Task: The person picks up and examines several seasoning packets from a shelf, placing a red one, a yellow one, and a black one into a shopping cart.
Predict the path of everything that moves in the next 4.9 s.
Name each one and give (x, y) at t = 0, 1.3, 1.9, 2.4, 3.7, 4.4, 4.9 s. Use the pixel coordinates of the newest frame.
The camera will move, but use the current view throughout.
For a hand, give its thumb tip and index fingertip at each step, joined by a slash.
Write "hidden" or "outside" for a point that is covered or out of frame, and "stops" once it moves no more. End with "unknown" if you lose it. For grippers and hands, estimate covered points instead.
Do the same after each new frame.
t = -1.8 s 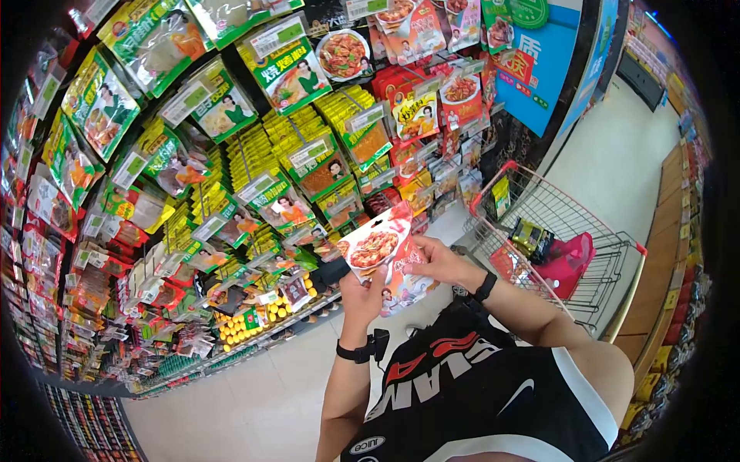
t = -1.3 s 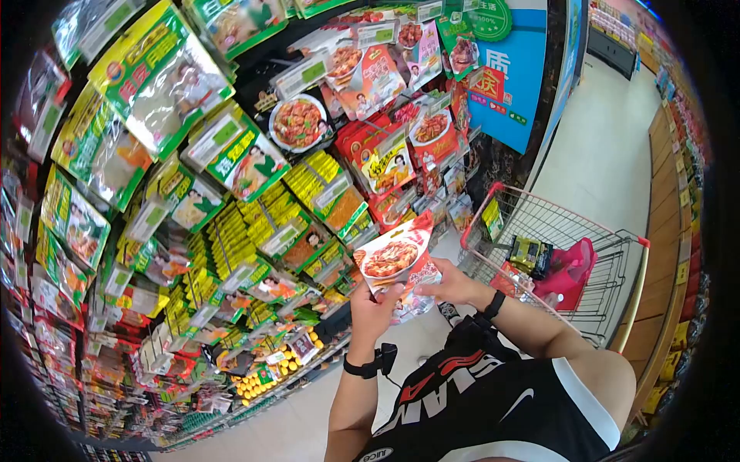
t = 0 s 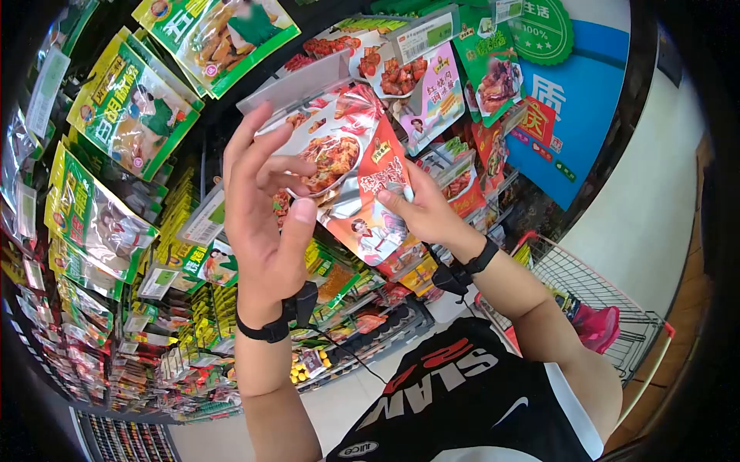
red and white seasoning packet: (350, 176) (333, 164) (347, 154) stops
clear price tag holder with green and white label: (295, 88) (339, 98) stops
left hand: (314, 195)/(282, 124) (394, 340)/(396, 333) (387, 379)/(389, 378) (392, 390)/(394, 389) (509, 359)/(513, 356) (514, 343)/(515, 338) (480, 361)/(482, 354)
right hand: (378, 192)/(373, 159) (349, 174)/(347, 154) (358, 174)/(371, 155) (384, 196)/(405, 183) (536, 334)/(537, 342) (528, 339)/(529, 340) (526, 326)/(530, 330)

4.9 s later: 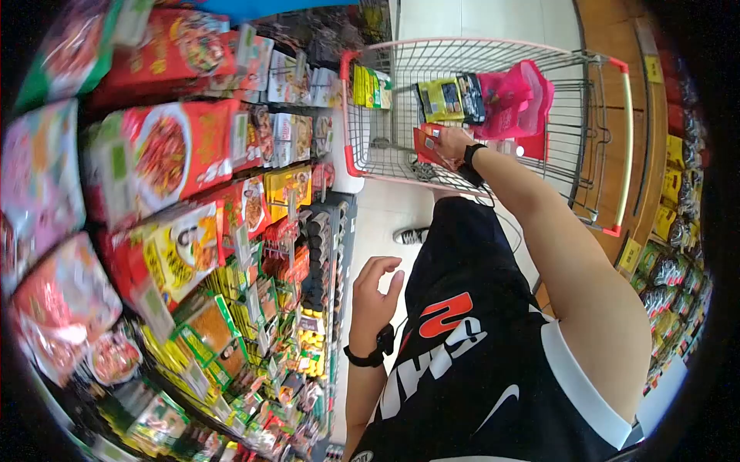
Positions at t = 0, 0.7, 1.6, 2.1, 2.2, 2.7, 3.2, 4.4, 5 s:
red and white seasoning packet: (432, 144) (328, 355) (308, 394) (300, 386) (298, 388) (235, 383) (133, 336) (76, 348) (73, 337)
left hand: (399, 273)/(396, 263) (307, 361)/(323, 334) (338, 400)/(332, 395) (338, 396)/(335, 390) (334, 398)/(329, 391) (272, 401)/(269, 390) (180, 394)/(150, 390) unknown
right hand: (433, 147)/(443, 146) (369, 366)/(353, 369) (335, 403)/(331, 393) (332, 393)/(314, 381) (320, 394)/(301, 379) (272, 395)/(236, 372) (179, 350)/(129, 307) (85, 347)/(52, 318) (78, 334)/(50, 308)

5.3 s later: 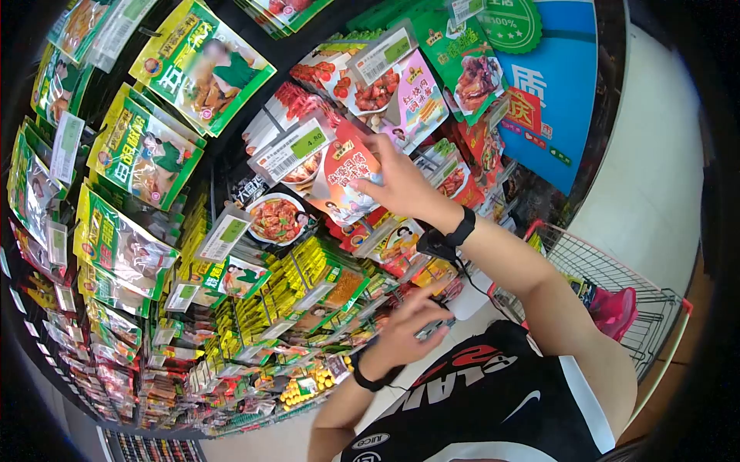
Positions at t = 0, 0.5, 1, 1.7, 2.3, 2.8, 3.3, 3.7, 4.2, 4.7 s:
red and white seasoning packet: (544, 323) (544, 323) (544, 323) (544, 323) (544, 323) (544, 323) (542, 321) (544, 324) (531, 301) (394, 371)
left hand: (445, 327)/(449, 315) (423, 379)/(425, 375) (389, 395)/(390, 393) (419, 405)/(416, 405) (452, 365)/(451, 366) (491, 346)/(492, 345) (486, 350)/(487, 350) (484, 353)/(484, 354) (457, 369)/(458, 368) (366, 367)/(391, 350)
right hand: (357, 178)/(363, 139) (356, 194)/(373, 165) (444, 305)/(454, 288) (454, 379)/(458, 374) (567, 313)/(564, 316) (540, 335)/(544, 338) (539, 326)/(544, 326) (529, 325)/(534, 333) (536, 292)/(535, 299) (417, 409)/(408, 401)

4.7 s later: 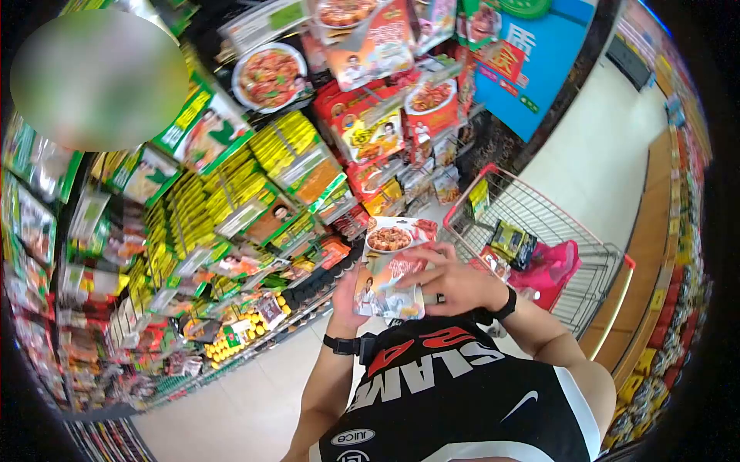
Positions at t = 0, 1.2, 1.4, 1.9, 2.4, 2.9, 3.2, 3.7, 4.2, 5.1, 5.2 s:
red and white seasoning packet: (393, 267) (393, 234) (392, 209) (402, 138) (415, 69) (392, 45) (381, 35) (383, 34) (361, 30) (349, 30) (351, 26)
left hand: (353, 268)/(374, 253) (383, 290)/(380, 287) (383, 264)/(379, 262) (402, 190)/(397, 192) (400, 72)/(393, 58) (448, 21)/outside (441, 11)/outside (417, 44)/(408, 10) (379, 51)/(306, 34) (363, 43)/(307, 28) (361, 54)/(306, 32)
right hand: (429, 309)/(417, 300) (405, 259)/(400, 248) (403, 244)/(403, 216) (425, 171)/(419, 156) (450, 78)/(444, 64) (431, 55)/(424, 45) (417, 42)/(408, 34) (409, 39)/(408, 28) (401, 40)/(409, 11) (382, 31)/(393, 10) (385, 36)/(398, 12)

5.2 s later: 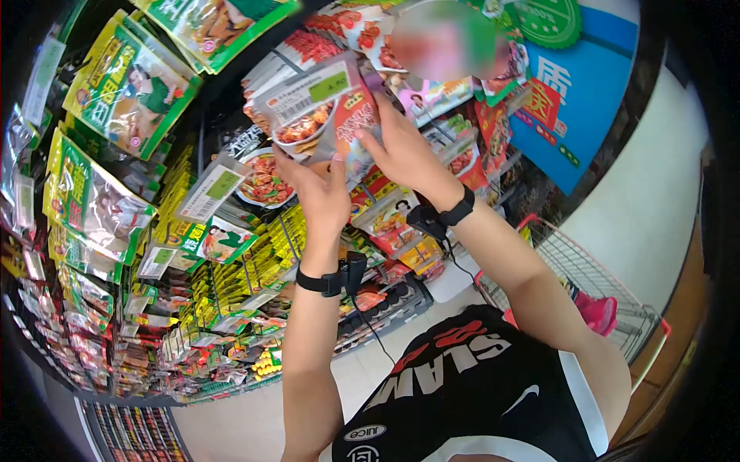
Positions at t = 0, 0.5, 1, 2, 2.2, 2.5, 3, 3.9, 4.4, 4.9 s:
red and white seasoning packet: (327, 122) (342, 131) stops
red and white seasoning packet: hidden (525, 316) (525, 316) (525, 316) (525, 316) (521, 319) (522, 314) (544, 326) (501, 323) (394, 387)
left hand: (340, 158)/(278, 144) (415, 329)/(421, 306) (426, 405)/(445, 388) (485, 396)/(491, 381) (494, 394)/(497, 381) (497, 389)/(497, 379) (494, 395)/(494, 384) (473, 425)/(487, 407) (435, 383)/(442, 366) (372, 371)/(395, 369)
right hand: (361, 134)/(378, 92) (439, 226)/(456, 184) (529, 360)/(543, 348) (536, 332)/(534, 332) (521, 346)/(523, 332) (525, 330)/(520, 339) (529, 331)/(528, 336) (547, 332)/(544, 330) (507, 324)/(503, 321) (401, 380)/(388, 371)

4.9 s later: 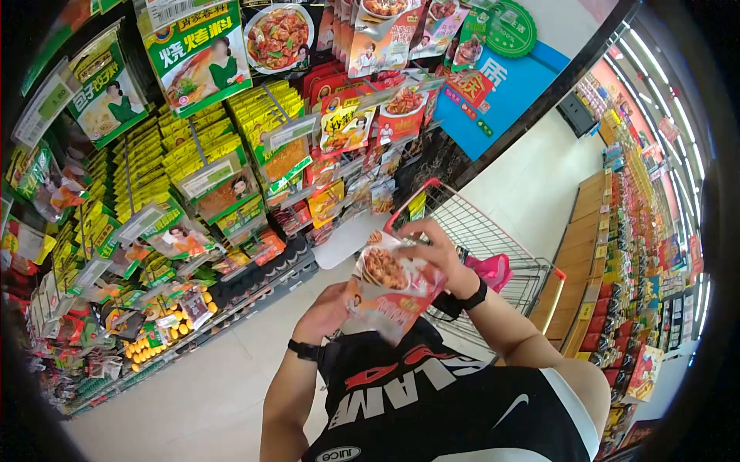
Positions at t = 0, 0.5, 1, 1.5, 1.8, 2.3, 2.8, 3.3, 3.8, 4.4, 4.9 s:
red and white seasoning packet: (391, 286) (375, 263) (396, 215) (453, 145) (436, 95) (413, 51) (394, 31) (391, 24) (381, 32) stops
left hand: (345, 285)/(363, 284) (369, 306)/(360, 298) (394, 264)/(385, 258) (402, 160)/(402, 130) (426, 41)/(423, 25) (469, 11)/outside (456, 14)/outside (449, 75)/(460, 50) (422, 202)/(429, 197) (376, 291)/(380, 287) (364, 291)/(362, 290)
right hand: (411, 263)/(397, 253) (403, 268)/(401, 245) (407, 268)/(405, 249) (457, 178)/(452, 172) (454, 126)/(441, 128) (438, 83)/(427, 81) (419, 58)/(409, 57) (412, 50)/(405, 46) (401, 53)/(410, 49) (422, 179)/(426, 176) (461, 297)/(458, 297)

